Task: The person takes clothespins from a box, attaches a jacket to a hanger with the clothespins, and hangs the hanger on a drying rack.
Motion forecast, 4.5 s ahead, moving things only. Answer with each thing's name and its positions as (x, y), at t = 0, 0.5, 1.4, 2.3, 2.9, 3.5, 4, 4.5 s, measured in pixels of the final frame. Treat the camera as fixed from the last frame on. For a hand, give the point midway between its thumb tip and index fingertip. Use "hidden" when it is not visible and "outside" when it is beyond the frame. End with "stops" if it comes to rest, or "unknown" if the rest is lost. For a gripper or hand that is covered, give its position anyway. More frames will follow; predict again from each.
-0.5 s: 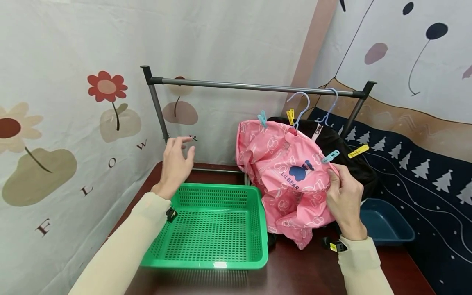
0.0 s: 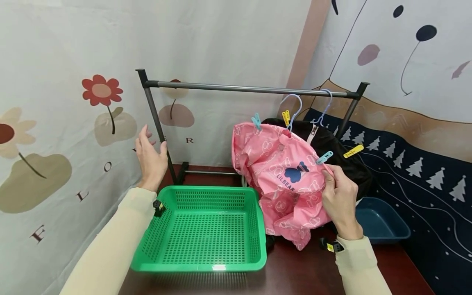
pink jacket clipped to a blue hanger: (283, 179) (281, 179) (280, 179) (275, 166) (270, 170) stops
right hand: (318, 169) (316, 169) (314, 166) (307, 141) (297, 146) (295, 151) (298, 153) (301, 156)

